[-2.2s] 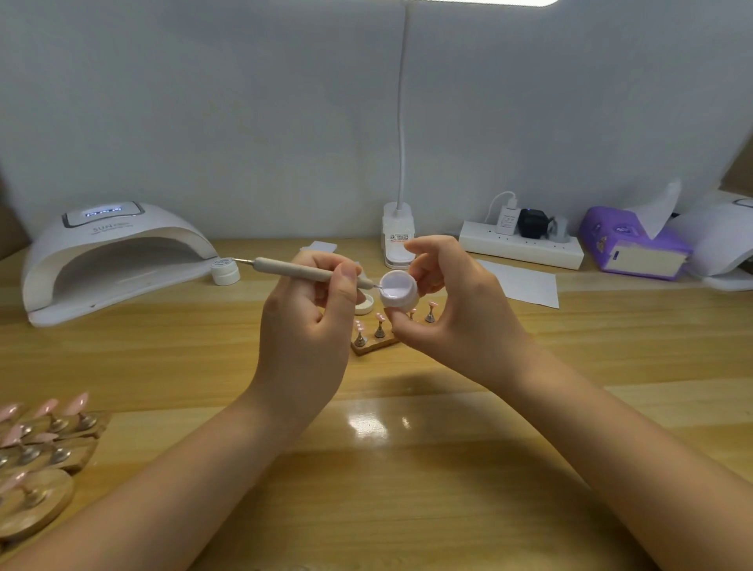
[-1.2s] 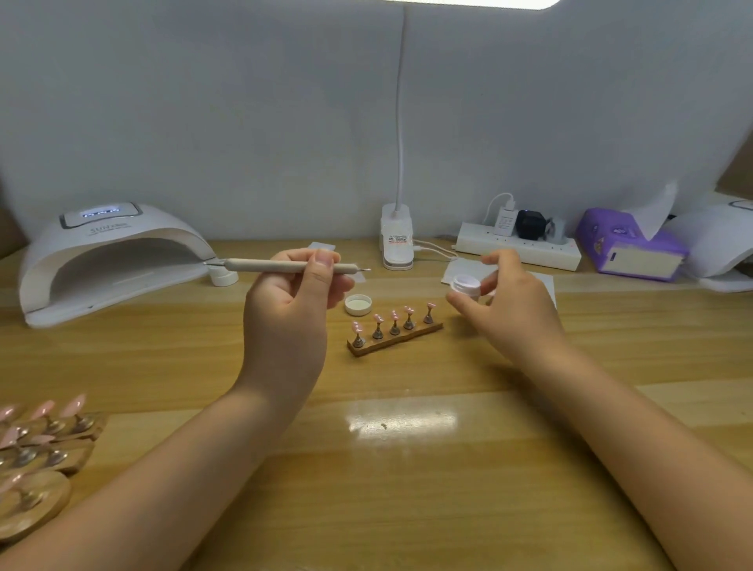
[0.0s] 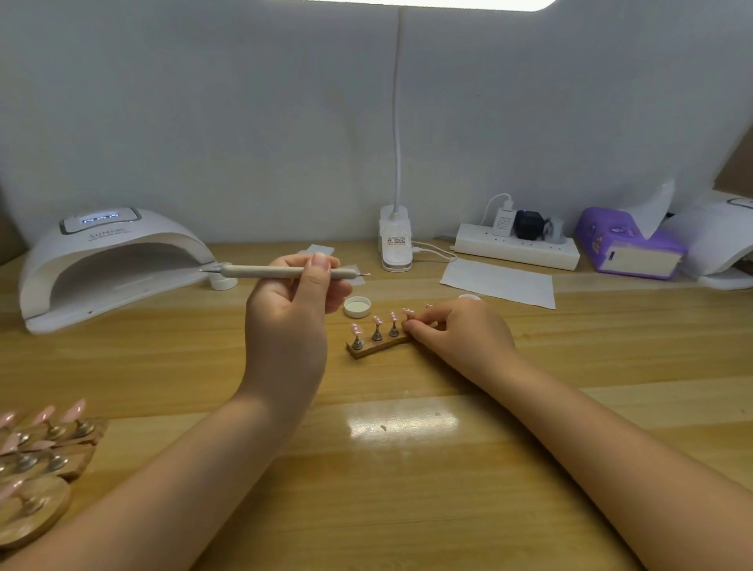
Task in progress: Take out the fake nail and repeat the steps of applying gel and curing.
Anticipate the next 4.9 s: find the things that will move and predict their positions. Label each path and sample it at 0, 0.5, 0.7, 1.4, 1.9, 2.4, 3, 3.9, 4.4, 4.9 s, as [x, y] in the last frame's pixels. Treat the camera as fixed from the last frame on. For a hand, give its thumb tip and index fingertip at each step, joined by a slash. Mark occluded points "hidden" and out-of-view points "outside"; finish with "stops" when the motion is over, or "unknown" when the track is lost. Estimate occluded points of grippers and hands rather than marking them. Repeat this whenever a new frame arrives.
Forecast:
white dotting tool: [286, 272] [290, 267] [301, 270] [303, 279] [305, 280] [305, 280] [302, 270] [295, 263] [291, 259] [296, 264]
pink fake nail on metal stand: [408, 317] [414, 288] [406, 280] [388, 275] [387, 275] [387, 276] [389, 275] [389, 274] [387, 275] [384, 278]
left hand: [316, 254]/[334, 261] [326, 247]/[344, 253] [347, 248]/[359, 250] [353, 258]/[365, 262] [349, 260]/[363, 266] [350, 261]/[362, 265] [348, 250]/[360, 262] [337, 245]/[351, 257] [333, 240]/[346, 254] [338, 243]/[351, 253]
right hand: [404, 314]/[405, 317] [407, 292]/[409, 291] [398, 286]/[398, 282] [386, 280]/[384, 276] stops

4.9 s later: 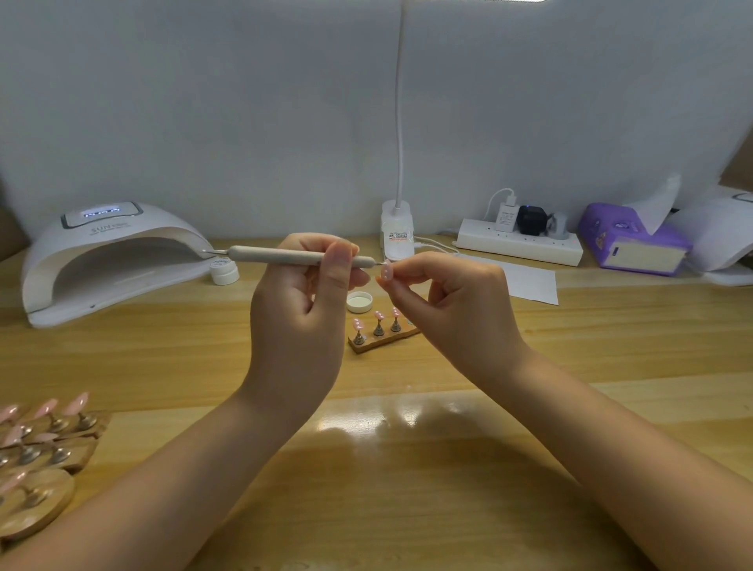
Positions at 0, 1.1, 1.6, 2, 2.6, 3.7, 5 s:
white dotting tool: [298, 258] [299, 261] [295, 258] [302, 290] [315, 307] [317, 307] [320, 276]
small open white gel jar: hidden hidden hidden hidden hidden [471, 302] [393, 290]
pink fake nail on metal stand: [386, 272] [390, 269] [391, 270] [414, 270] [413, 309] [411, 315] [411, 315]
left hand: [340, 237]/[353, 247] [339, 244]/[354, 256] [334, 242]/[350, 252] [340, 268]/[354, 271] [350, 290]/[360, 294] [352, 293]/[367, 297] [358, 264]/[372, 273]
right hand: [387, 276]/[385, 271] [389, 273]/[386, 269] [390, 273]/[387, 270] [408, 277]/[409, 275] [412, 308]/[409, 307] [458, 314]/[478, 264] [379, 316]/[388, 237]

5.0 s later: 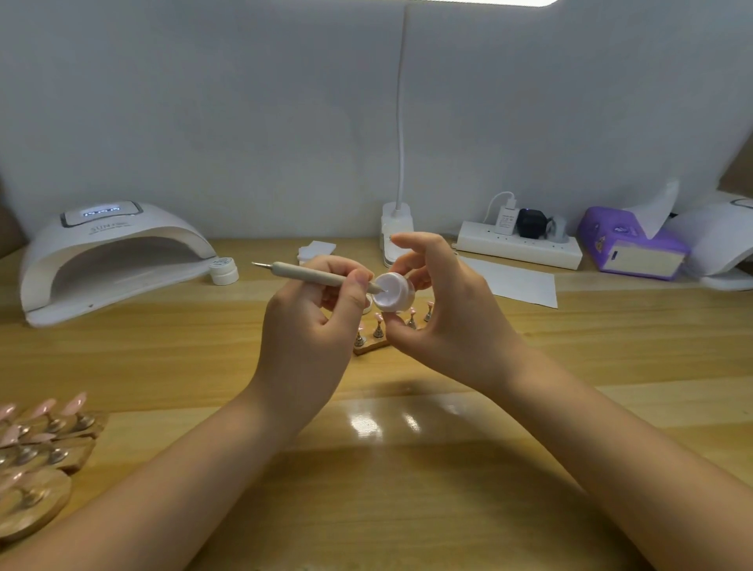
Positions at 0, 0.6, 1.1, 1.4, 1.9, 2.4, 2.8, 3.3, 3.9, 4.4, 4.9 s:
white dotting tool: [321, 278] [308, 267] [286, 245] [284, 250] [311, 232] [321, 240] [323, 242] [324, 242] [317, 237] [281, 230] [292, 260]
small open white gel jar: [393, 292] [392, 292] [386, 293] [388, 290] [383, 294] [381, 297] [381, 297] [381, 298] [380, 298] [376, 302] [379, 296]
left hand: [359, 266]/[373, 275] [349, 253]/[360, 265] [305, 217]/[325, 241] [293, 217]/[316, 246] [352, 229]/[357, 257] [364, 240]/[363, 265] [364, 244]/[364, 266] [364, 244]/[364, 268] [359, 233]/[361, 258] [310, 204]/[323, 239] [313, 230]/[323, 263]
right hand: [379, 318]/[389, 239] [379, 316]/[394, 237] [367, 317]/[393, 236] [365, 308]/[400, 232] [365, 318]/[392, 238] [365, 320]/[387, 242] [362, 321]/[384, 240] [363, 321]/[385, 241] [361, 322]/[385, 241] [358, 327]/[385, 245] [357, 319]/[393, 240]

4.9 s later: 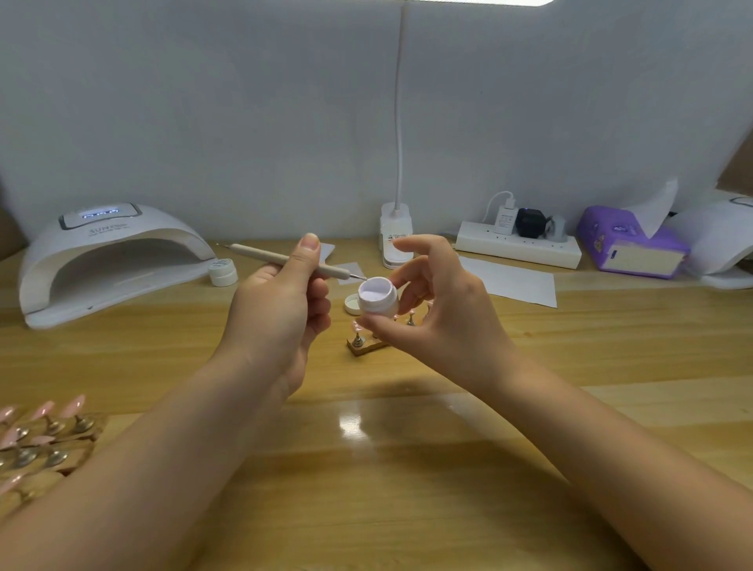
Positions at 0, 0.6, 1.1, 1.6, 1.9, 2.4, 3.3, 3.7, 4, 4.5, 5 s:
white dotting tool: [291, 261] [287, 270] [289, 270] [292, 276] [292, 275] [293, 276] [294, 269] [289, 243] [294, 255] [299, 257] [302, 258]
small open white gel jar: [378, 297] [385, 283] [463, 288] [467, 298] [467, 298] [467, 298] hidden hidden hidden hidden hidden
pink fake nail on metal stand: [429, 306] [429, 306] [429, 306] [429, 306] [429, 306] [431, 310] [424, 290] [388, 277] [384, 275] stops
left hand: [311, 231]/[322, 263] [308, 243]/[320, 265] [310, 243]/[324, 265] [312, 249]/[324, 270] [312, 250]/[328, 270] [312, 250]/[329, 270] [314, 243]/[336, 266] [322, 223]/[343, 236] [338, 233]/[357, 246] [343, 239]/[360, 253] [345, 241]/[362, 254]
right hand: [356, 320]/[391, 241] [364, 302]/[404, 232] [450, 290]/[485, 248] [454, 295]/[468, 268] [424, 312]/[438, 327] [426, 306]/[428, 307] [415, 295]/[417, 298] [383, 286]/[385, 285] [380, 281]/[379, 279] stops

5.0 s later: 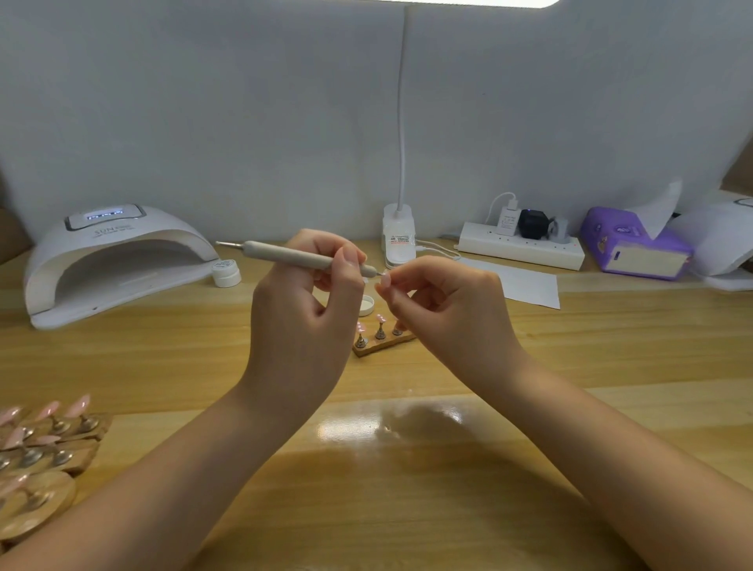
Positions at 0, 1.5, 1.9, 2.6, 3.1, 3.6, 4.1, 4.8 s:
white dotting tool: [306, 259] [302, 257] [308, 259] [305, 257] [271, 240] [275, 246] [301, 282] [304, 293]
pink fake nail on metal stand: [386, 280] [390, 278] [390, 279] [390, 278] [392, 272] [426, 281] [430, 313] [432, 310]
left hand: [349, 242]/[365, 255] [351, 237]/[355, 257] [359, 239]/[363, 257] [354, 238]/[361, 255] [316, 215]/[334, 225] [318, 224]/[334, 235] [333, 261]/[348, 274] [330, 275]/[347, 287]
right hand: [384, 286]/[381, 282] [385, 281]/[385, 283] [385, 286]/[382, 281] [387, 284]/[385, 283] [391, 279]/[388, 275] [420, 282]/[421, 283] [428, 310]/[427, 308] [448, 322]/[481, 268]

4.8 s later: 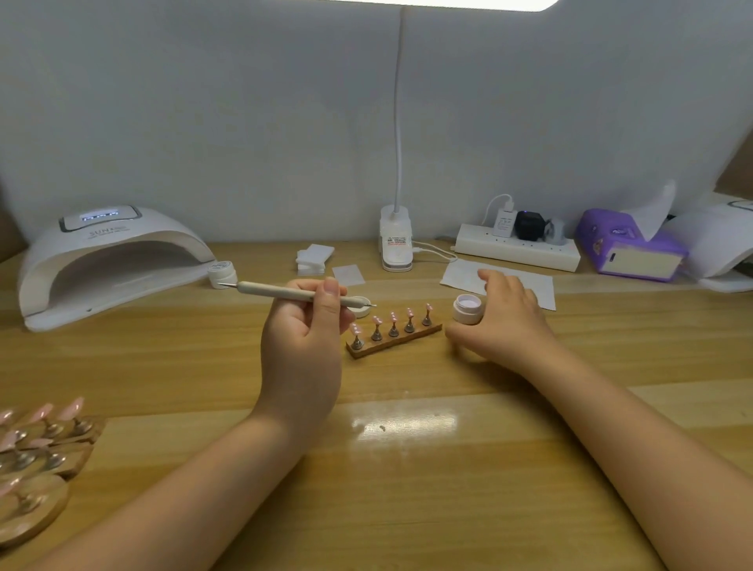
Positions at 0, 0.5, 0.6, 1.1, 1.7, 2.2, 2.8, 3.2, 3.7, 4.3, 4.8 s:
white dotting tool: [300, 295] [306, 277] [311, 274] [315, 273] [318, 271] [312, 268] [305, 262] [301, 267] [300, 270] [280, 259] [286, 270]
small open white gel jar: [468, 308] [448, 282] [420, 282] [394, 286] [392, 284] [392, 283] [391, 283] [394, 282] [398, 278] [439, 265] [473, 301]
left hand: [326, 277]/[343, 289] [346, 258]/[357, 271] [352, 257]/[364, 267] [351, 260]/[362, 271] [351, 262]/[361, 273] [348, 256]/[361, 268] [343, 249]/[352, 263] [338, 252]/[348, 262] [341, 258]/[350, 266] [315, 239]/[325, 247] [308, 244]/[327, 255]
right hand: [444, 324]/[478, 270] [434, 297]/[469, 223] [407, 303]/[434, 214] [379, 312]/[401, 217] [379, 311]/[397, 221] [378, 309]/[398, 221] [378, 308]/[400, 222] [378, 306]/[402, 221] [380, 301]/[409, 219] [420, 281]/[457, 213] [456, 306]/[492, 260]

